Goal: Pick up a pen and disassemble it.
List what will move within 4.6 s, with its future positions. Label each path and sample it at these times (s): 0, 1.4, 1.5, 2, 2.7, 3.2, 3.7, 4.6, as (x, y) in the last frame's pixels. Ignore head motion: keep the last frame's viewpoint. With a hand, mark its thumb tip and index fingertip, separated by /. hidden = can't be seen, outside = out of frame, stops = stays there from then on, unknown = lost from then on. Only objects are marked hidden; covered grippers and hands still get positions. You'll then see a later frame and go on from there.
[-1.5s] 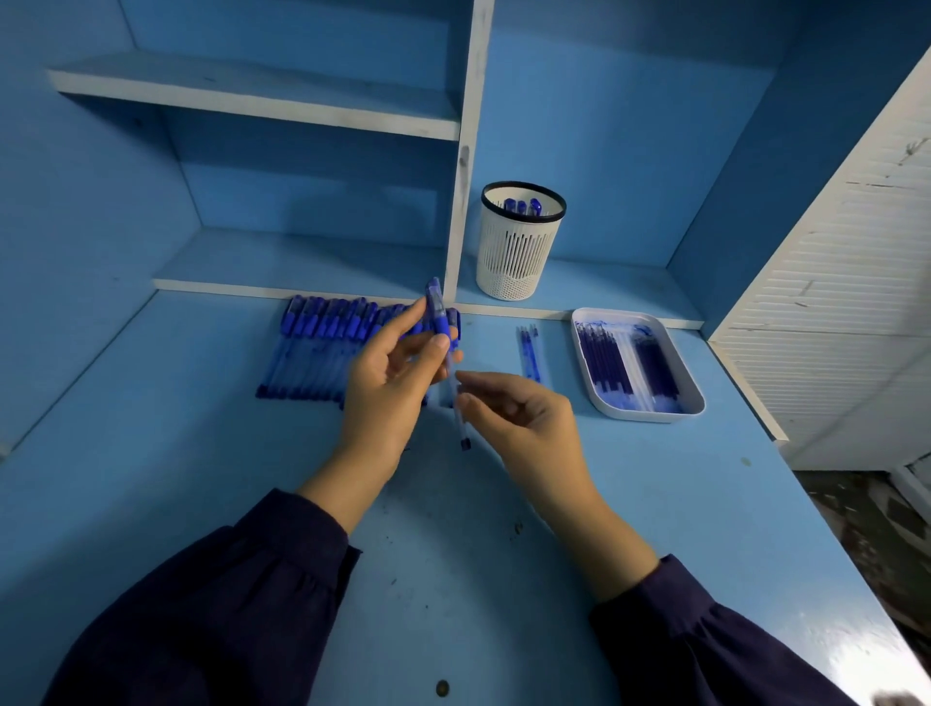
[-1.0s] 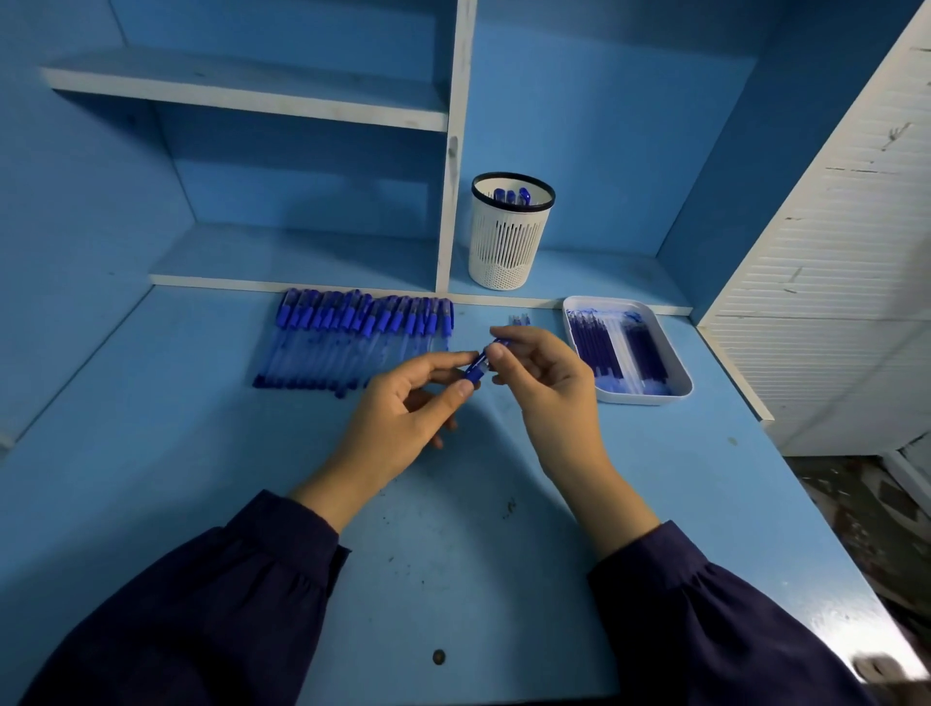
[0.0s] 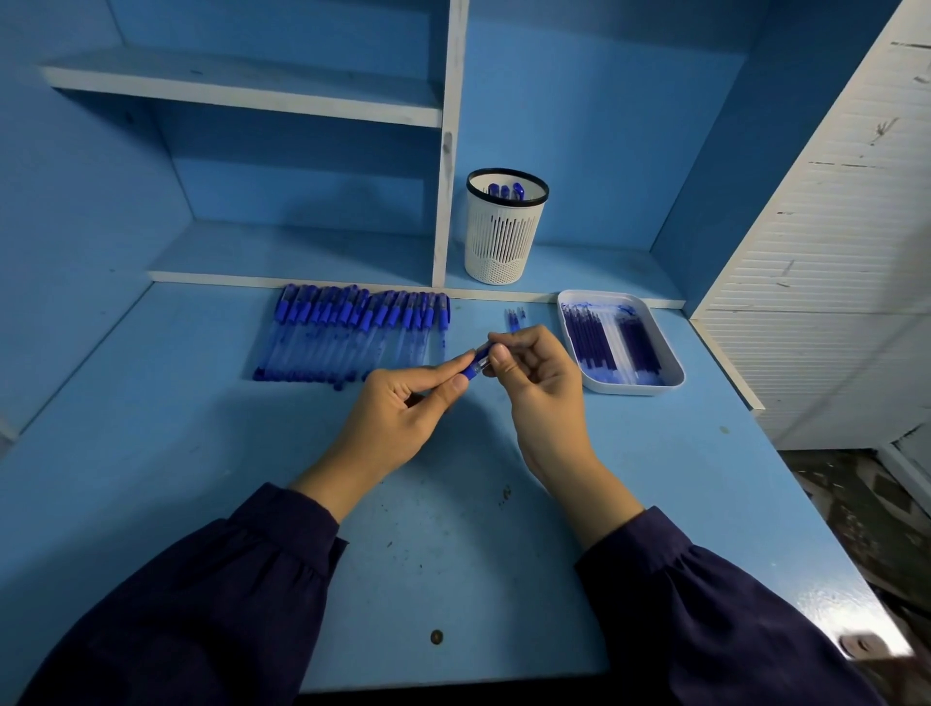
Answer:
blue pen with clear barrel: (465, 374) (418, 337) (422, 340) (445, 376) (443, 372) stops
blue pen cap: (483, 355) (481, 373) (476, 375) stops
small metal pen tip: hidden (434, 310) (444, 322) (469, 369) (465, 365) (466, 365) (492, 352) (496, 390)
left hand: (461, 382)/(471, 349) (413, 344)/(416, 317) (418, 350)/(421, 326) (440, 377)/(453, 358) (436, 371)/(446, 352) stops
right hand: (493, 351)/(491, 345) (480, 384)/(493, 384) (478, 385)/(490, 384) (476, 363)/(474, 367) (476, 365)/(472, 363) (475, 365)/(473, 363) (494, 362)/(492, 348) (503, 386)/(502, 375)

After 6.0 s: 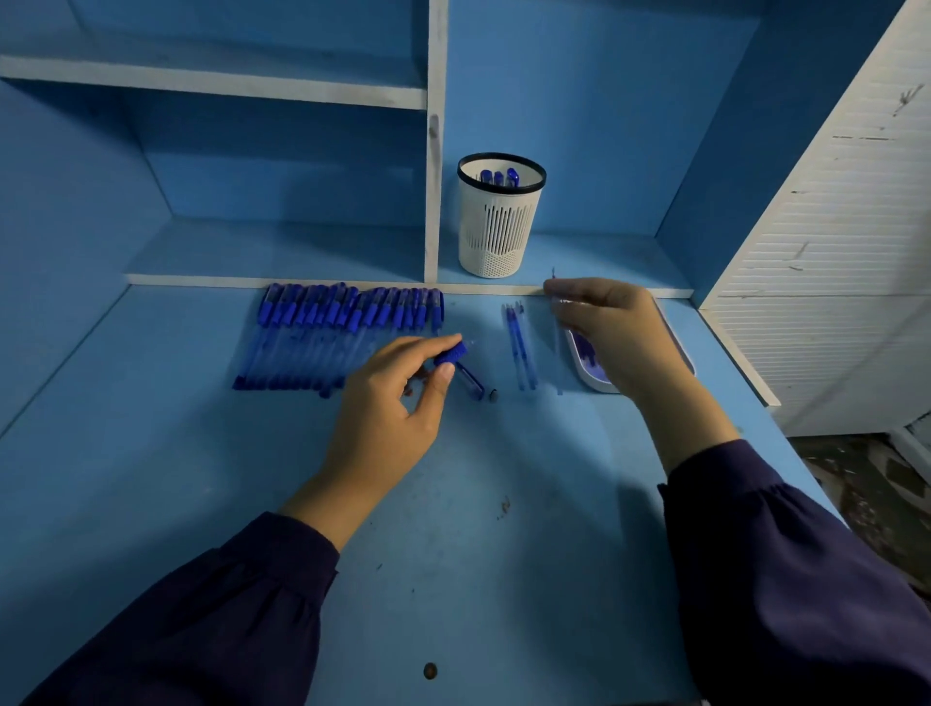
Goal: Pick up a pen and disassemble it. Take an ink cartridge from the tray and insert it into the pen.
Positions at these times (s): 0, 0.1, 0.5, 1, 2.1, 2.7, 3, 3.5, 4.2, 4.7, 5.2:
blue pen with clear barrel: (445, 357) (451, 341) (473, 316) (478, 321) (483, 327) (486, 325) (484, 323) (482, 330) (448, 350) (447, 351) (453, 360)
small metal pen tip: (492, 395) (492, 395) (492, 395) (492, 395) (492, 395) (492, 395) (492, 395) (492, 395) (492, 395) (499, 348) (486, 349)
nearly empty ink cartridge: (556, 323) (550, 322) (535, 328) stops
full blue ink cartridge: hidden hidden hidden hidden (616, 327) (553, 294) (563, 280) (520, 305) (478, 335) (477, 337) (475, 352)
left hand: (445, 363)/(453, 333) (447, 349)/(455, 319) (463, 320)/(474, 295) (470, 325)/(479, 298) (476, 331)/(485, 306) (478, 331)/(488, 306) (476, 330)/(485, 304) (471, 340)/(484, 310) (437, 356)/(449, 328) (433, 356)/(446, 328) (441, 364)/(456, 337)
right hand: (560, 310)/(548, 289) (559, 312)/(541, 291) (550, 312)/(526, 300) (573, 298)/(558, 291) (619, 321)/(603, 302) (566, 287)/(574, 278) (574, 277)/(582, 269) (534, 308)/(535, 290) (511, 360)/(500, 346) (514, 351)/(505, 348) (497, 356)/(492, 346)

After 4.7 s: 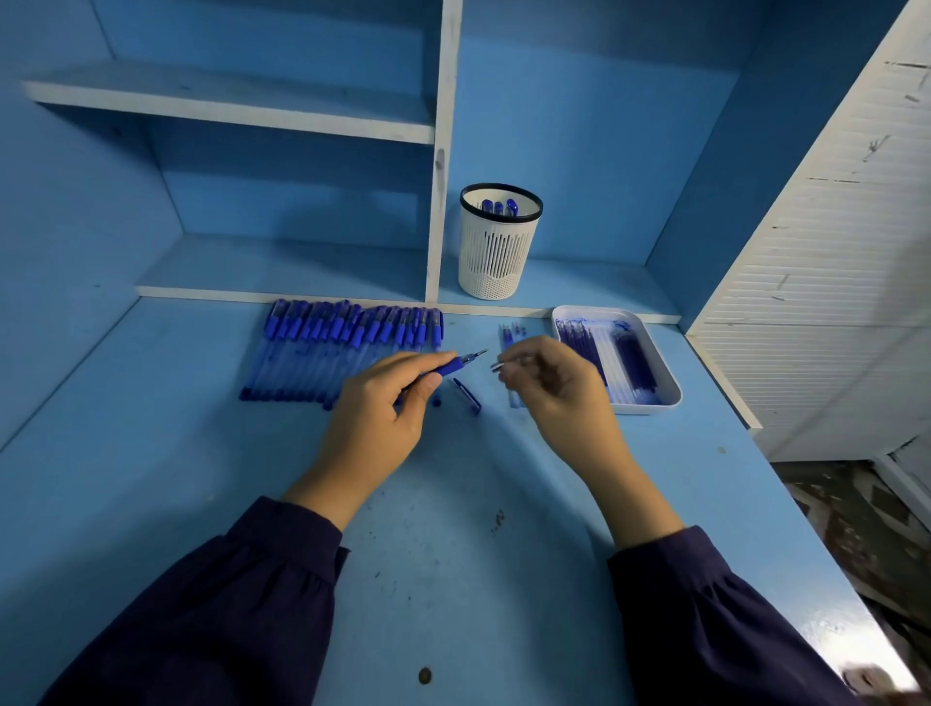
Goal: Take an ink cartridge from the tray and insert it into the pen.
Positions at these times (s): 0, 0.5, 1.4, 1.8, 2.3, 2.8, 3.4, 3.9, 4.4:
blue pen with clear barrel: (447, 368) (452, 377) (461, 383) (460, 385) (458, 385) (462, 388) (429, 368) (439, 375) (448, 385)
blue pen cap: (468, 397) (468, 397) (468, 397) (468, 397) (468, 397) (468, 397) (471, 396) (489, 385) (477, 378)
small metal pen tip: (496, 367) (484, 367) (488, 377) (487, 378) (488, 379) (492, 383) (459, 355) (468, 365) hidden
left hand: (434, 373)/(446, 347) (440, 380)/(456, 355) (447, 385)/(465, 361) (444, 386)/(462, 363) (444, 386)/(460, 363) (445, 390)/(463, 365) (419, 372)/(431, 349) (427, 379)/(444, 357) (436, 388)/(454, 367)
right hand: (510, 370)/(502, 367) (494, 374)/(490, 364) (499, 376)/(494, 365) (494, 382)/(491, 374) (493, 385)/(489, 373) (490, 389)/(492, 379) (466, 416)/(475, 390) (518, 378)/(497, 376) (502, 372)/(488, 366)

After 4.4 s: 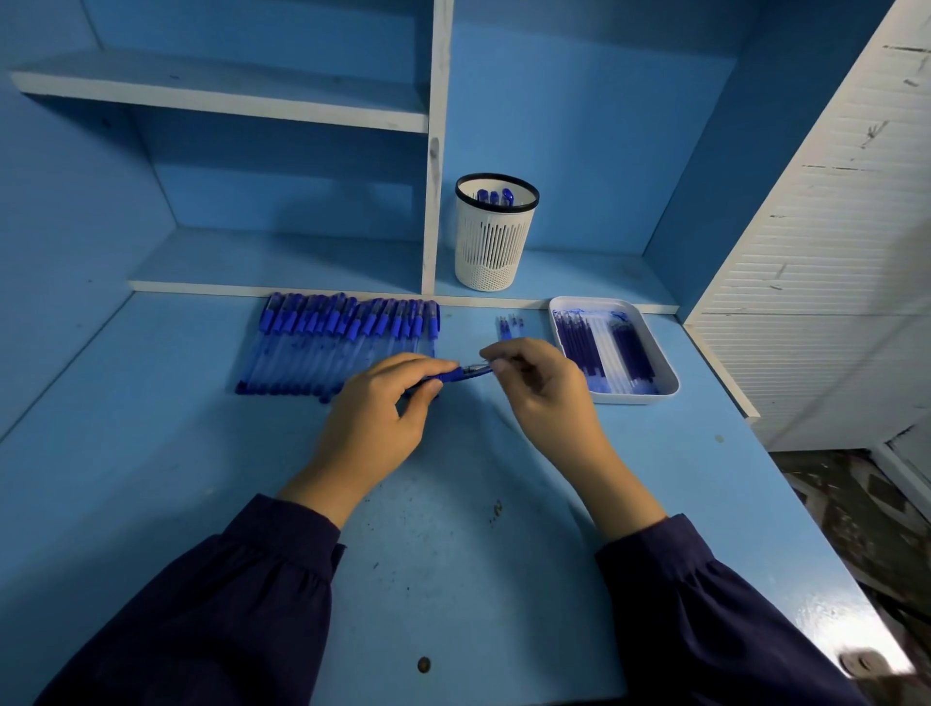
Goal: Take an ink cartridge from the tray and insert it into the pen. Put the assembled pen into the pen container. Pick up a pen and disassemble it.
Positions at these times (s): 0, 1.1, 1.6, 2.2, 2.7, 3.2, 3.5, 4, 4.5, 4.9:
blue pen with clear barrel: (445, 377) (452, 365) (549, 247) (532, 169) (514, 196) stops
blue pen with clear barrel: (432, 339) (432, 339) (432, 339) (432, 339) (432, 339) (433, 330) (451, 347) (414, 346) (392, 362) (450, 389)
blue pen cap: (474, 370) (475, 358) (596, 240) hidden hidden hidden hidden hidden hidden hidden
blue pen cap: hidden hidden hidden hidden hidden (433, 316) (447, 323) (405, 292) (410, 300) (469, 368)
left hand: (433, 380)/(451, 359) (435, 370)/(450, 349) (411, 332)/(405, 304) (411, 348)/(406, 315) (401, 343)/(397, 316) (386, 373)/(383, 340) (385, 372)/(381, 340) (398, 331)/(379, 291) (404, 342)/(394, 301) (453, 393)/(463, 358)
right hand: (499, 363)/(484, 357) (489, 363)/(482, 344) (597, 248)/(611, 231) (533, 171)/(530, 166) (499, 288)/(499, 276) (441, 370)/(434, 346) (469, 368)/(462, 347) (435, 384)/(432, 353) (461, 363)/(458, 335) (481, 349)/(480, 342)

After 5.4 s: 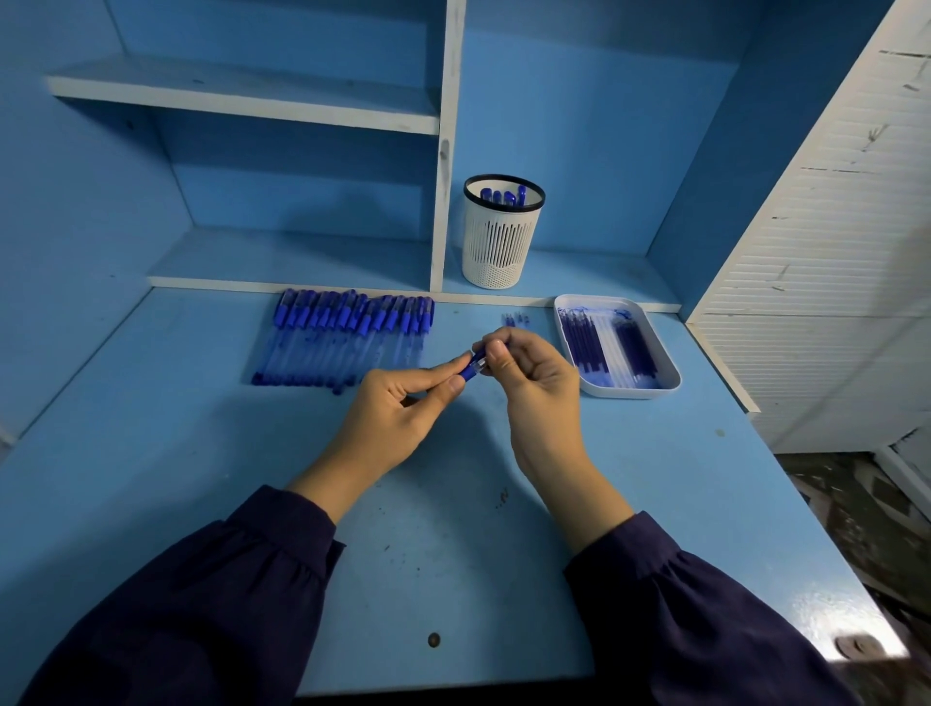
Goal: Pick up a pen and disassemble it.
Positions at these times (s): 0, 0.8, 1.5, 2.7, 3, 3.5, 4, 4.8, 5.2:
blue pen with clear barrel: (464, 376) (428, 346) (441, 378) (438, 374) (438, 373) (436, 370) (437, 372) (436, 364) (435, 354)
blue pen cap: (479, 358) (472, 371) (452, 398) stops
small metal pen tip: hidden (447, 325) (463, 372) (461, 367) (467, 364) (472, 381) (477, 397) stops
nearly empty ink cartridge: hidden hidden hidden hidden hidden (463, 360) (465, 363) (485, 335) (521, 319)
left hand: (459, 382)/(467, 350) (428, 359)/(429, 324) (436, 380)/(446, 355) (432, 377)/(441, 352) (430, 376)/(439, 352) (428, 376)/(435, 351) (429, 376)/(437, 351) (433, 371)/(438, 345) (430, 358)/(436, 334)
right hand: (490, 347)/(484, 343) (488, 368)/(480, 356) (469, 369)/(466, 370) (466, 368)/(462, 367) (469, 369)/(467, 360) (482, 388)/(486, 390) (472, 393)/(479, 376) (521, 327)/(520, 311) (536, 299)/(532, 273)

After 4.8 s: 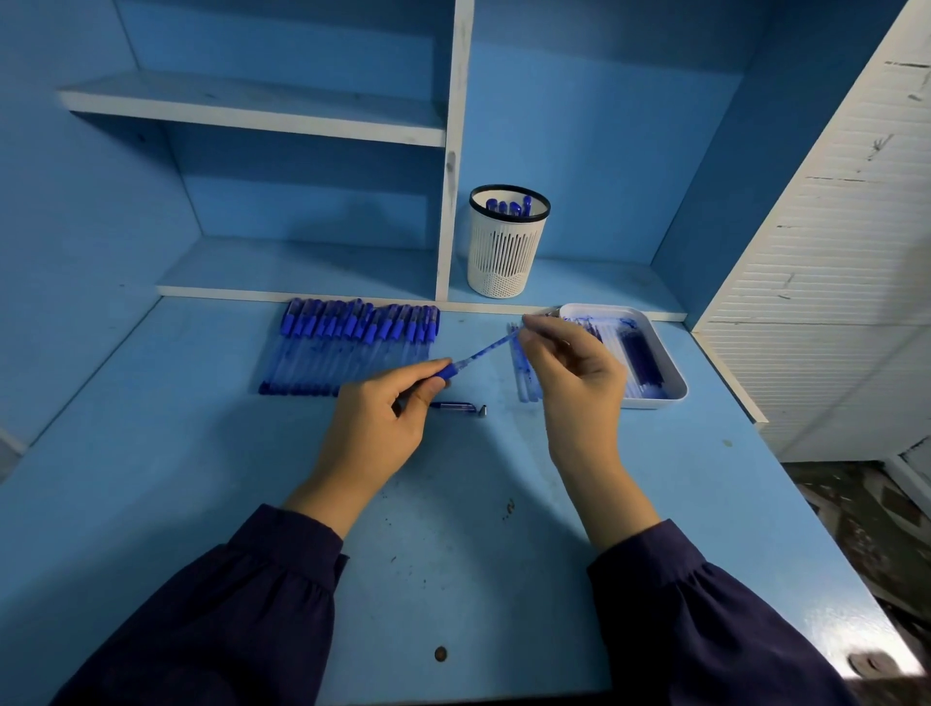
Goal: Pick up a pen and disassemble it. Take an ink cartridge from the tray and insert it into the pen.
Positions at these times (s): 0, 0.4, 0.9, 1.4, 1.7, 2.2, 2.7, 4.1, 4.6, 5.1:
blue pen with clear barrel: (442, 374) (441, 364) (451, 332) (453, 337) (456, 336) (470, 345) (469, 348) (470, 345) (466, 342) (461, 348)
nearly empty ink cartridge: (492, 346) (527, 330) (505, 363) stops
full blue ink cartridge: hidden hidden hidden hidden hidden (606, 354) (611, 358) (536, 321) (551, 304) (494, 332)
left hand: (439, 381)/(444, 355) (436, 368)/(442, 343) (441, 337)/(448, 313) (443, 342)/(452, 317) (446, 341)/(455, 317) (459, 350)/(468, 326) (458, 351)/(467, 328) (460, 353)/(469, 328) (456, 351)/(465, 325) (448, 359)/(459, 329)
right hand: (526, 338)/(526, 321) (542, 309)/(538, 284) (498, 330)/(499, 320) (495, 331)/(497, 319) (566, 319)/(560, 310) (618, 357)/(602, 346) (617, 355)/(605, 352) (543, 317)/(551, 311) (546, 309)/(552, 305) (514, 327)/(515, 320)

